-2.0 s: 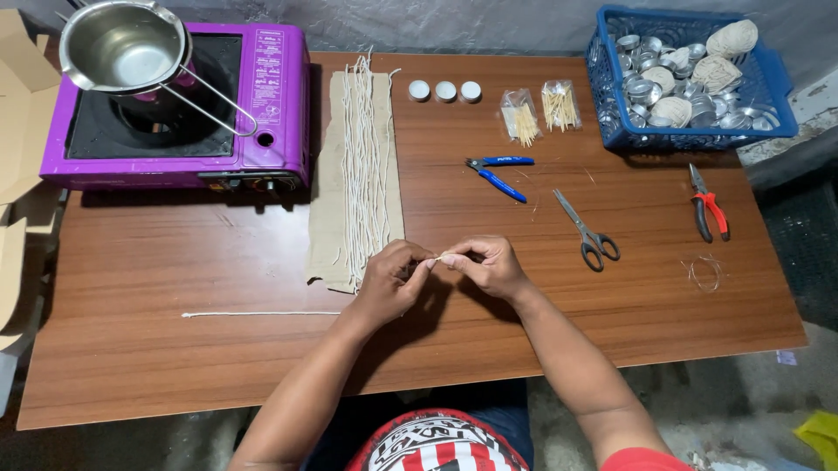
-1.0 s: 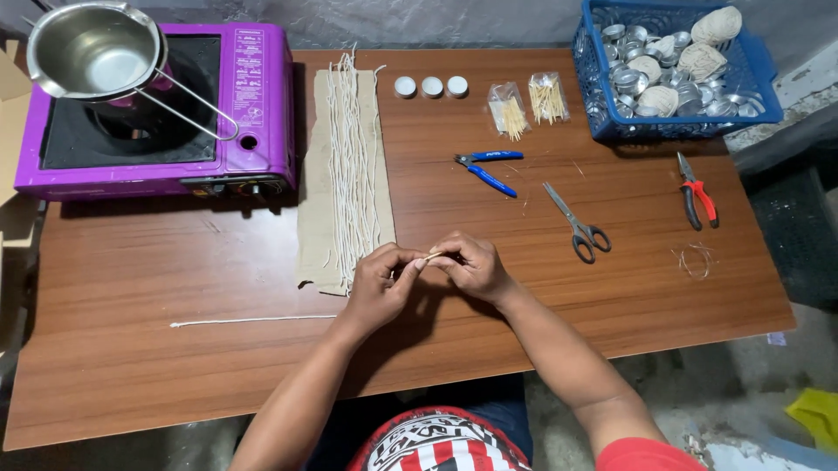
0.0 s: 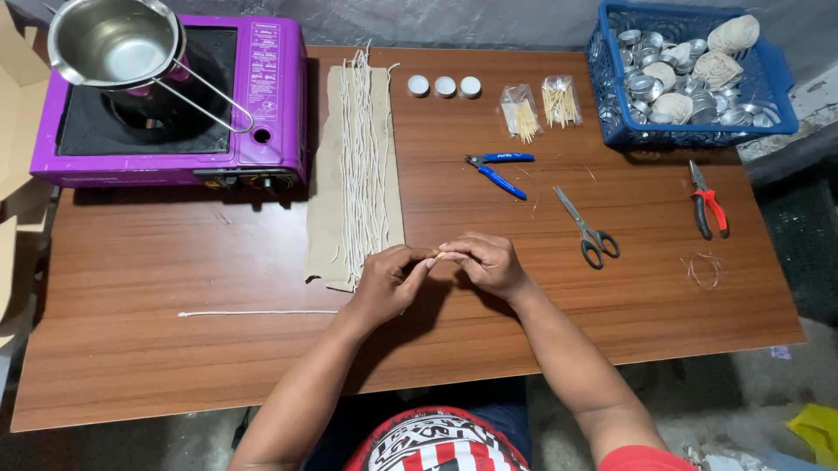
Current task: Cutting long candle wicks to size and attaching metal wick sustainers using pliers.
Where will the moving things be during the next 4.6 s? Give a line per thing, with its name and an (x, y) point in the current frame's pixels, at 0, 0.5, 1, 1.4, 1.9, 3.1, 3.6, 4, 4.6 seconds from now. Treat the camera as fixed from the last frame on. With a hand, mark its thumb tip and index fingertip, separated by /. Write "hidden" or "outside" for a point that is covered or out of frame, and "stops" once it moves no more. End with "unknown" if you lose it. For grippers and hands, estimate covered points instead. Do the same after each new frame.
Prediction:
left hand: (433, 260)/(437, 252) (430, 263)/(436, 259) (432, 262)/(435, 258) (432, 261)/(436, 257) (428, 267)/(434, 265) (431, 265)/(432, 262) (428, 262)/(429, 260) (427, 271)/(433, 270) (413, 254)/(418, 251)
right hand: (445, 251)/(440, 250) (442, 255)/(442, 258) (443, 257)/(443, 260) (442, 257)/(442, 260) (440, 257)/(443, 261) (438, 265)/(438, 261) (436, 259)/(435, 254) (443, 269)/(435, 266) (553, 200)/(553, 195)

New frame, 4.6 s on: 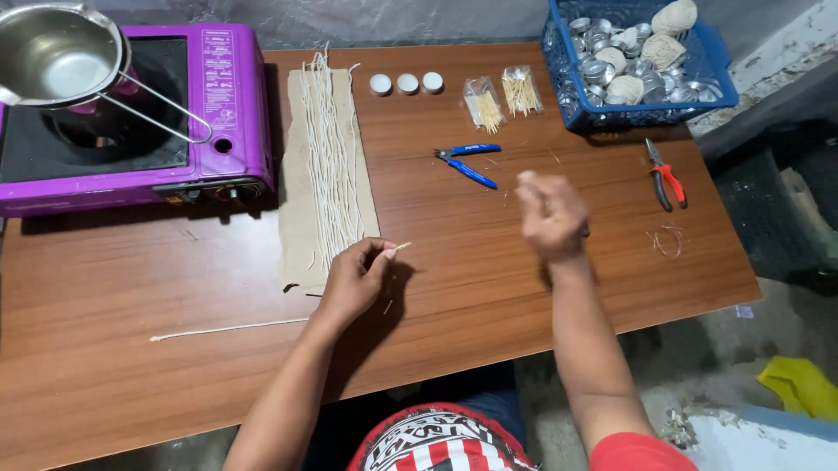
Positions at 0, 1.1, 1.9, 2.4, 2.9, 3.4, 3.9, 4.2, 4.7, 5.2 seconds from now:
red and black needle-nose pliers: (663, 173) (661, 162) (442, 246) (426, 258) (425, 261) (428, 264) stops
small wooden stick with thin wire: (399, 247) (388, 235) (382, 233) (383, 234) (385, 236) (389, 239) (392, 238) stops
left hand: (391, 253)/(395, 249) (384, 243)/(386, 236) (383, 247)/(382, 239) (385, 247)/(384, 243) stops
right hand: (522, 187)/(521, 182) (648, 171)/(671, 174) (454, 266)/(464, 261) (431, 276)/(444, 273) stops

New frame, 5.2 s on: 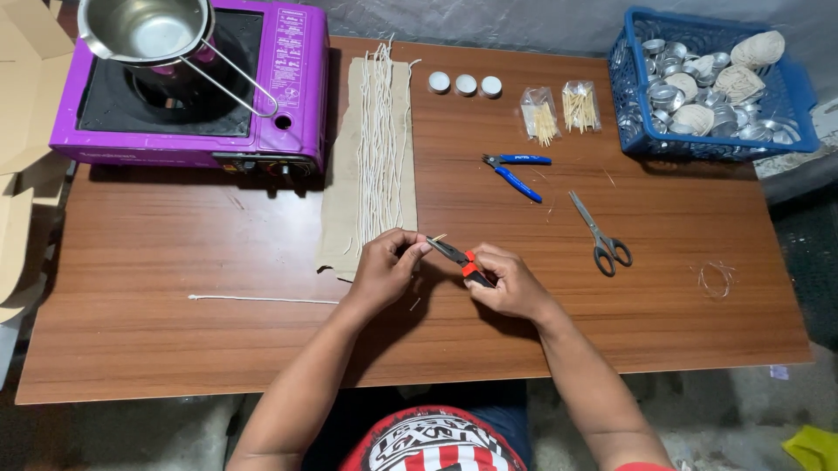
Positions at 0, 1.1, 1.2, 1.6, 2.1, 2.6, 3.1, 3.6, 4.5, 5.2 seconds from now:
red and black needle-nose pliers: (470, 266) (487, 278) (488, 279) (486, 280) (486, 281) (485, 284) (481, 287) stops
small wooden stick with thin wire: (436, 238) (450, 274) (453, 276) (454, 279) (454, 279) (451, 281) (448, 284) (450, 286) stops
left hand: (427, 244)/(426, 242) (445, 281)/(441, 286) (448, 284)/(444, 287) (448, 287)/(445, 288) (447, 287)/(446, 287) (446, 290)/(442, 289) (444, 290)/(438, 291) (443, 294)/(441, 294) (444, 295)/(441, 293) (441, 301)/(439, 298)
right hand: (467, 286)/(484, 282) (485, 299)/(495, 292) (488, 299)/(499, 292) (486, 301)/(495, 291) (483, 303)/(495, 294) (480, 305)/(491, 296) (479, 312)/(489, 300) stops

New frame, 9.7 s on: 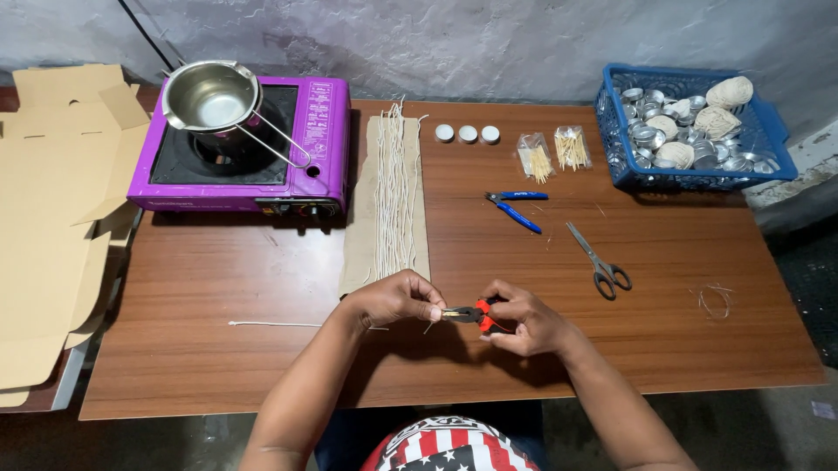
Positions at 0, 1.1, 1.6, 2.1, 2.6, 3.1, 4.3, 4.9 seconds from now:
small wooden stick with thin wire: (449, 314) (454, 278) stops
left hand: (444, 322)/(445, 318) (447, 282)/(446, 278) stops

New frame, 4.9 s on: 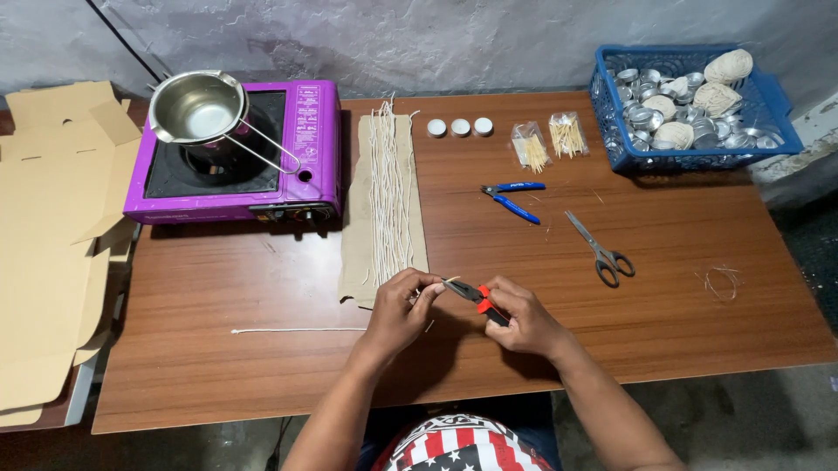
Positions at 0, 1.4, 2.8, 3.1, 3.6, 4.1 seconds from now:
left hand: (443, 285)/(443, 283) (448, 300)/(451, 306) (449, 302)/(454, 301) (449, 298)/(454, 297) (441, 284)/(448, 282) (442, 284)/(446, 285)

